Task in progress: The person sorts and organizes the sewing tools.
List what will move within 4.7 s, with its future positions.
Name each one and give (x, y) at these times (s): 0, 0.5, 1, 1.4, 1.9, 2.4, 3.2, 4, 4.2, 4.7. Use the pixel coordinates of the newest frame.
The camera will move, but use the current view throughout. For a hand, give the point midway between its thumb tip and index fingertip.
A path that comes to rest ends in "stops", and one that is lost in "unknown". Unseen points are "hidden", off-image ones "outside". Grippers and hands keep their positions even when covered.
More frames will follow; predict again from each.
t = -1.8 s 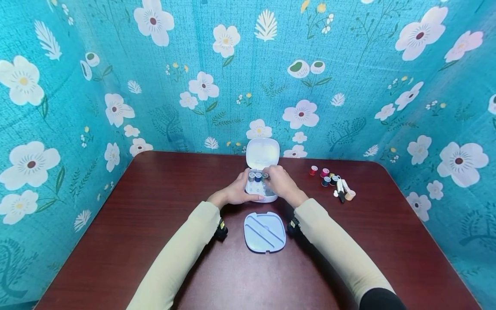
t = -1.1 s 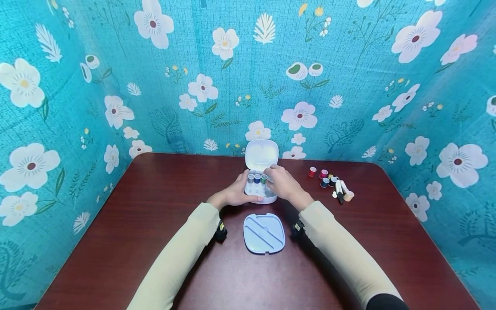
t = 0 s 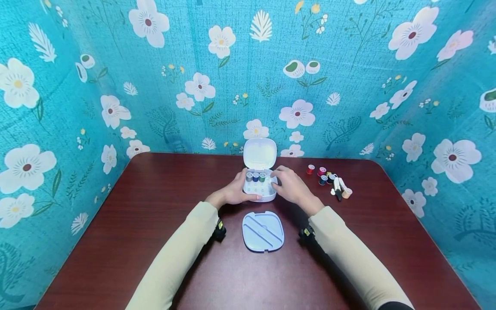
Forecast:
right hand: (275, 181) (279, 183) (285, 185) (295, 186) (317, 185) (337, 183) (352, 194) (351, 192) (350, 192) (347, 188)

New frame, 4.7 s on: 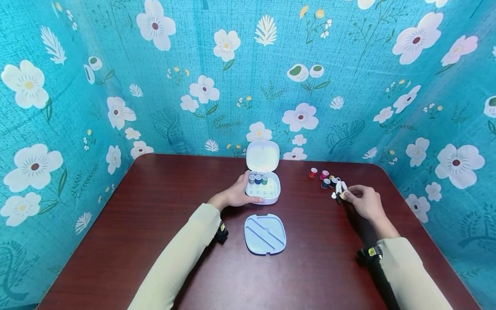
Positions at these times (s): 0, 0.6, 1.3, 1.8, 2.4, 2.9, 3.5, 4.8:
peach thread spool: (344, 195) (333, 193) (320, 192) (311, 189) (300, 188) (293, 188) (285, 186) (276, 178)
right hand: (350, 192) (340, 190) (327, 189) (317, 187) (307, 186) (299, 185) (291, 184) (279, 176)

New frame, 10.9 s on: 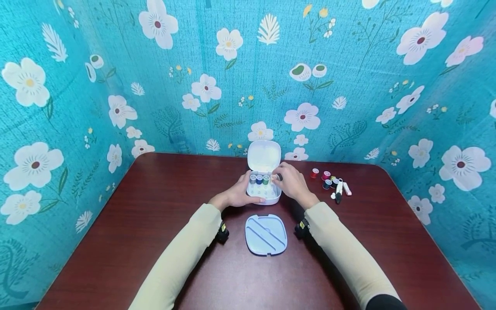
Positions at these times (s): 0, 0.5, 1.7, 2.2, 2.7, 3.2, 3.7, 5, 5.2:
right hand: (276, 178) (276, 179) (278, 179) (283, 183) (288, 186) (299, 187) (315, 185) (329, 181) (328, 181)

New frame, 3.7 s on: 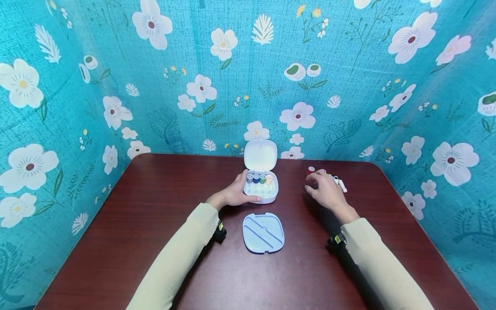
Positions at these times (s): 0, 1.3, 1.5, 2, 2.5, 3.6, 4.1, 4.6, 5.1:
dark teal thread spool: hidden (323, 183) (322, 183) (319, 184) (311, 186) (293, 180) (287, 179) (281, 179) (274, 180)
right hand: (311, 184) (325, 179) (324, 179) (322, 184) (317, 183) (299, 177) (291, 176) (286, 177) (279, 178)

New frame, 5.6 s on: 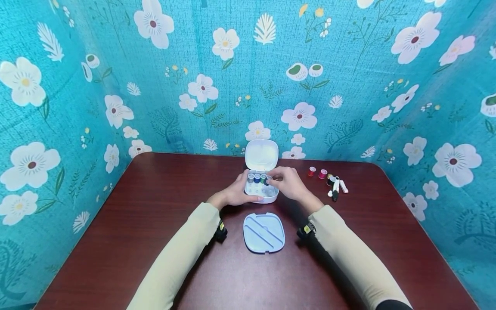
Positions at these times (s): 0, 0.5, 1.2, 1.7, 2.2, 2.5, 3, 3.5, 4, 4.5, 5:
dark teal thread spool: (267, 181) (263, 181) (257, 182) (253, 183) stops
right hand: (271, 177) (267, 177) (261, 179) (257, 181) (256, 182) (255, 182) (254, 182) (255, 183) (260, 184) (267, 186) (273, 185)

